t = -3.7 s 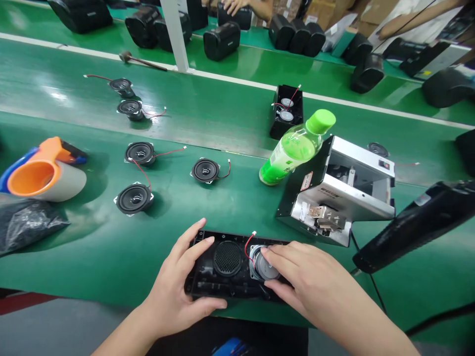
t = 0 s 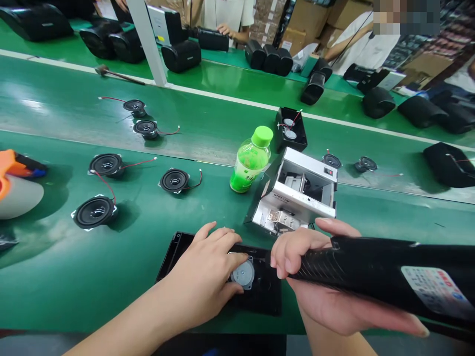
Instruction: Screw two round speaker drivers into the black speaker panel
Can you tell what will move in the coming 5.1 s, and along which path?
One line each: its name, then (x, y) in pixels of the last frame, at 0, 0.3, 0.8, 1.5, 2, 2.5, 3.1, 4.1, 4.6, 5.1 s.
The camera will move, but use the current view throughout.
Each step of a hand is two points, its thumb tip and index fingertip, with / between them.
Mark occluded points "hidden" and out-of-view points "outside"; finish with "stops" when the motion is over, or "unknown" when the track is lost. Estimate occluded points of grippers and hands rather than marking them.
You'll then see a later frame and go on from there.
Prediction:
black electric screwdriver: hidden (369, 267) (361, 268) (376, 286) (370, 277) (357, 283) (343, 275) (343, 321) outside (341, 349)

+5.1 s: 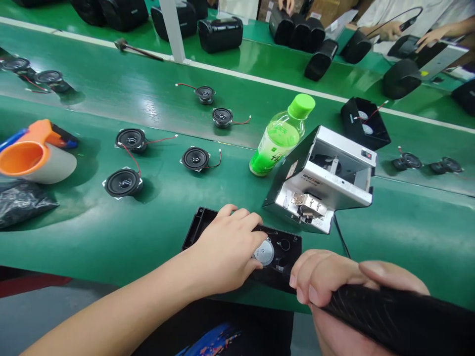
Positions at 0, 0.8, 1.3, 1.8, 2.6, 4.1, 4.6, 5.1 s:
black speaker panel: (243, 249) (243, 254) (242, 255) (240, 254) (236, 252) (241, 252) (231, 251) (222, 249)
black electric screwdriver: (401, 321) (465, 345) outside (377, 253) (316, 225) outside (342, 319) (297, 302)
left hand: (262, 263)/(261, 246) (261, 268)/(264, 243) (253, 268)/(260, 253) (245, 271)/(249, 258) (241, 267)/(245, 258) (240, 278)/(247, 247) (210, 265)/(211, 209) (212, 269)/(212, 213)
right hand: (361, 271)/(327, 303) outside/(458, 292) unknown

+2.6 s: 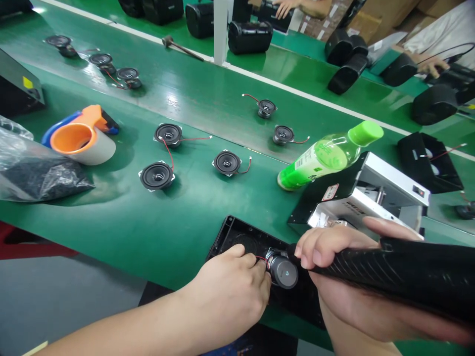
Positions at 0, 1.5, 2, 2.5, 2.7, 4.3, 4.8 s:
black speaker panel: (266, 269) (279, 273) (268, 269) (261, 267) (261, 265) (273, 272) (304, 292)
black electric screwdriver: (397, 272) outside outside outside (376, 353) hidden outside
left hand: (264, 283)/(267, 274) (266, 297)/(277, 266) (233, 275)/(243, 219) (235, 279)/(245, 223) (234, 278)/(245, 223) (258, 273)/(250, 277) (385, 216)/(376, 224)

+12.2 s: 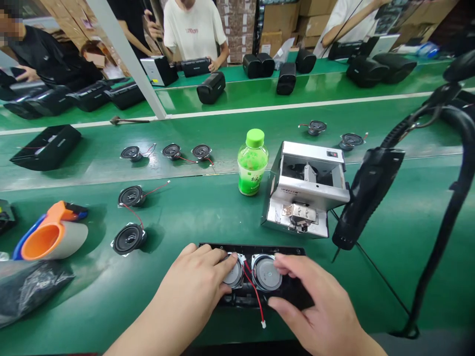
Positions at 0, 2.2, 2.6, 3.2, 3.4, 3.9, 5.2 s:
black speaker panel: (251, 276) (264, 289) (265, 289) (264, 289) (263, 288) (263, 289) (267, 288)
round speaker driver with red wire: (266, 273) (278, 285) stops
round speaker driver with red wire: (233, 271) (244, 279) stops
black electric screwdriver: (367, 199) hidden (280, 252) (273, 251) (275, 252) (279, 250) hidden
left hand: (223, 284)/(237, 262) (233, 293)/(245, 271) (236, 296)/(245, 272) (238, 296)/(245, 270) (238, 297)/(246, 271) (238, 296)/(244, 272) (234, 291)/(244, 264)

